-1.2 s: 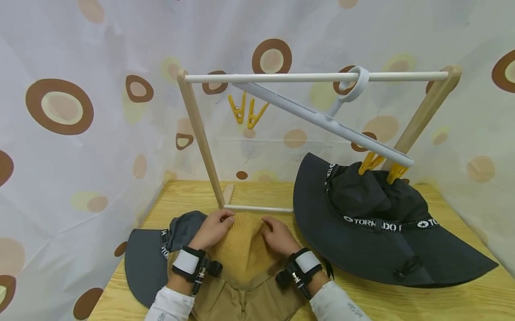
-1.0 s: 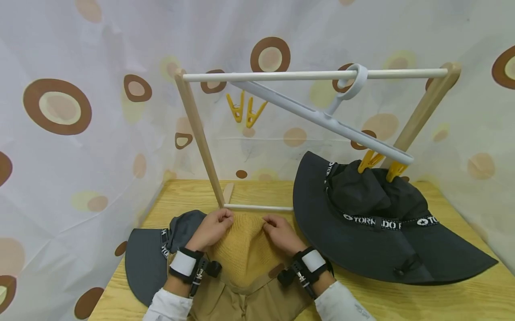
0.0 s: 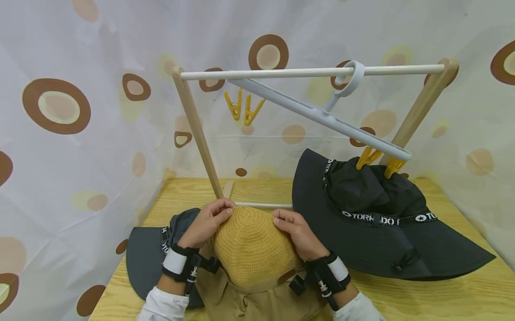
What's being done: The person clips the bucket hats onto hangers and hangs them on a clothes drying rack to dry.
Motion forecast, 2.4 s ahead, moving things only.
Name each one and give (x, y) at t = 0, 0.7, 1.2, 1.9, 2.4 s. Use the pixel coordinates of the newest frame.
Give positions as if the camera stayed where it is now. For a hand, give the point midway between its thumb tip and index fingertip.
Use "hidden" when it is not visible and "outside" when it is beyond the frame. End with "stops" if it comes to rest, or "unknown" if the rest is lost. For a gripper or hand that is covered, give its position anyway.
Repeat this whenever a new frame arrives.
left hand: (241, 208) (246, 214) (233, 218) stops
right hand: (276, 220) (281, 223) (273, 196) (254, 128) (254, 122)

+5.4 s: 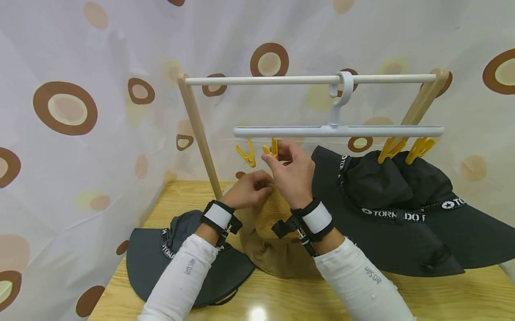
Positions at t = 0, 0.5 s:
tan woven bucket hat: (272, 234) (271, 215)
left hand: (280, 186) (271, 178)

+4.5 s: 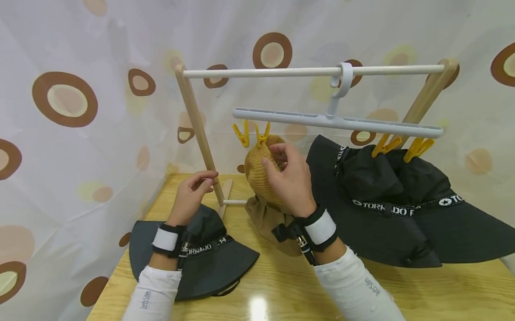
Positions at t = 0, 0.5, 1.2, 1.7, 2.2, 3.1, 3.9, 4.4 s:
dark gray bucket hat with lettered band: (197, 250) (197, 250) (197, 250) (197, 250) (192, 246) (198, 245) (200, 254) (212, 254)
left hand: (223, 175) (199, 188) (187, 197) (188, 199) (193, 196) (199, 203) (197, 212) (203, 211)
right hand: (273, 154) (266, 153) (219, 197) (214, 220) (223, 222) (227, 227) (223, 220) (224, 217)

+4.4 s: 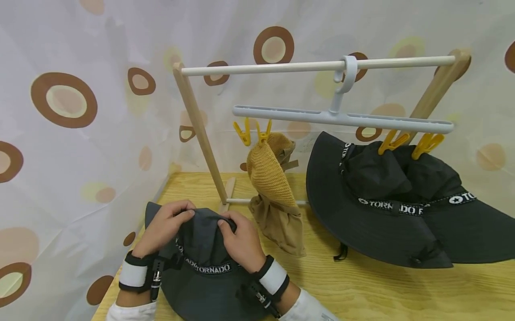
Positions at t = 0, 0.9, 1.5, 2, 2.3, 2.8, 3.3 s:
dark gray bucket hat with lettered band: (207, 263) (217, 266) (216, 275) (218, 272) (218, 273) (211, 275) (210, 277)
left hand: (205, 211) (214, 209) (212, 220) (207, 222) (205, 226) (211, 233) (211, 232)
right hand: (226, 217) (232, 217) (231, 224) (235, 203) (243, 149) (245, 138) (250, 141)

